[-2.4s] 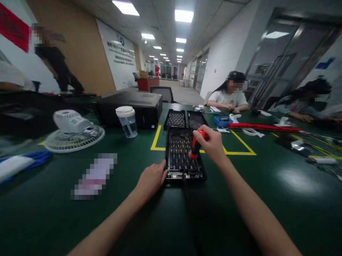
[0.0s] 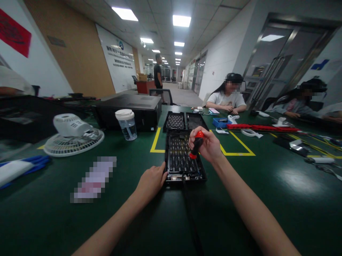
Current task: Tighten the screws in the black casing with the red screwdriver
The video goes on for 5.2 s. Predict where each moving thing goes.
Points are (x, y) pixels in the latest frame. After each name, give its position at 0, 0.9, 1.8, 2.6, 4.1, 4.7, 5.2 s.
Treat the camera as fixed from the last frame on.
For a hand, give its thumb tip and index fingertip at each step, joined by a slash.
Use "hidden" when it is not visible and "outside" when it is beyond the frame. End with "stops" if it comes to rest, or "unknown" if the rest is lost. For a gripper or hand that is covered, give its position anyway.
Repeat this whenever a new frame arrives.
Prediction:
right hand: (203, 131)/(197, 136) (203, 133)/(197, 135) (200, 135)/(196, 136) (199, 135)/(198, 135) (195, 135)/(198, 136) (196, 133)/(202, 137) (196, 133)/(203, 139)

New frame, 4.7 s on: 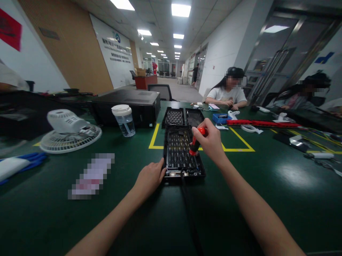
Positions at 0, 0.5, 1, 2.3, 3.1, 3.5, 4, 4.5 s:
right hand: (194, 128)/(201, 133) (195, 128)/(202, 134) (194, 129)/(202, 134) (195, 125)/(189, 135) (193, 126)/(192, 136) (189, 129)/(186, 139) (195, 126)/(192, 134) (195, 126)/(190, 134)

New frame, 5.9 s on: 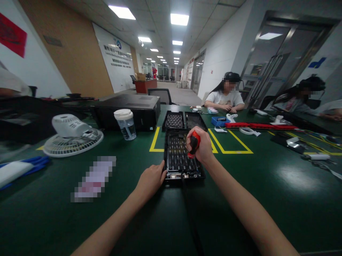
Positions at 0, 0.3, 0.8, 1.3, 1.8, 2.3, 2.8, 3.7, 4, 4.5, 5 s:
red and black screwdriver: (192, 150) (202, 145) (206, 142) (205, 143) (206, 143) (204, 147) (204, 148) (206, 151) (205, 152) (205, 151) (188, 146)
left hand: (166, 171)/(165, 161) (166, 170)/(165, 161) (169, 166)/(170, 164) (172, 165)/(171, 165) (174, 160)/(174, 161) (174, 172)/(176, 167) (175, 173)/(175, 170) (178, 177)/(176, 173) (178, 178)/(179, 173) (167, 167)/(170, 163) (160, 168)/(161, 163)
right hand: (196, 129)/(191, 137) (207, 122)/(209, 125) (212, 124)/(216, 124) (211, 125)/(214, 125) (213, 124)/(216, 125) (213, 126)/(216, 127) (216, 128)/(218, 128) (220, 134)/(220, 131) (220, 132)/(220, 133) (220, 131)/(219, 131) (192, 129)/(194, 129)

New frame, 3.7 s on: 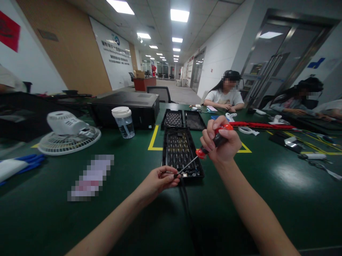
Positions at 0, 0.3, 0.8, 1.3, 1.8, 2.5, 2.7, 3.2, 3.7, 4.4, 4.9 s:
red and black screwdriver: (205, 150) (204, 151) (205, 150) (188, 145) (177, 146) (176, 146) (176, 146) (175, 147) (172, 148) (167, 149) (169, 149)
left hand: (177, 176)/(175, 172) (177, 177)/(177, 172) (166, 166)/(168, 162) (158, 166)/(160, 161) (160, 168)/(162, 165) stops
right hand: (220, 133)/(220, 130) (220, 131)/(220, 132) (220, 130)/(219, 130) (192, 127)/(193, 128) (174, 128)/(176, 128) (173, 129)/(175, 129) (173, 130)/(175, 129) (171, 131)/(173, 131) (166, 134)/(168, 134) (166, 130)/(159, 136) (167, 132)/(161, 137)

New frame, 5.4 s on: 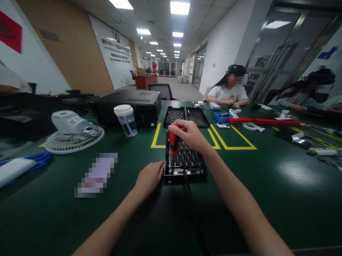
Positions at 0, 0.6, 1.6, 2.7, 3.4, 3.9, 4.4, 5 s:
right hand: (170, 127)/(170, 134) (167, 127)/(179, 133) (170, 123)/(169, 129) (178, 122)/(169, 128) (176, 125)/(169, 130) (175, 126)/(170, 131) (169, 128)/(175, 132) (167, 126)/(181, 132)

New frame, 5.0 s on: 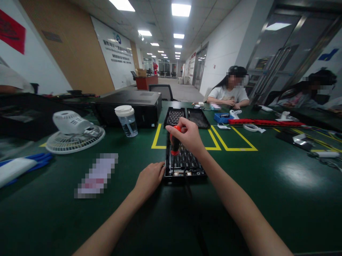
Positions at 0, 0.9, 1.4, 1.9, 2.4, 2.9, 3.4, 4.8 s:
right hand: (168, 127)/(182, 133) (171, 125)/(179, 130) (166, 128)/(164, 127) (171, 127)/(170, 133) (179, 126)/(173, 134) (177, 127)/(171, 134) (178, 129)/(172, 134) (173, 133)/(175, 134)

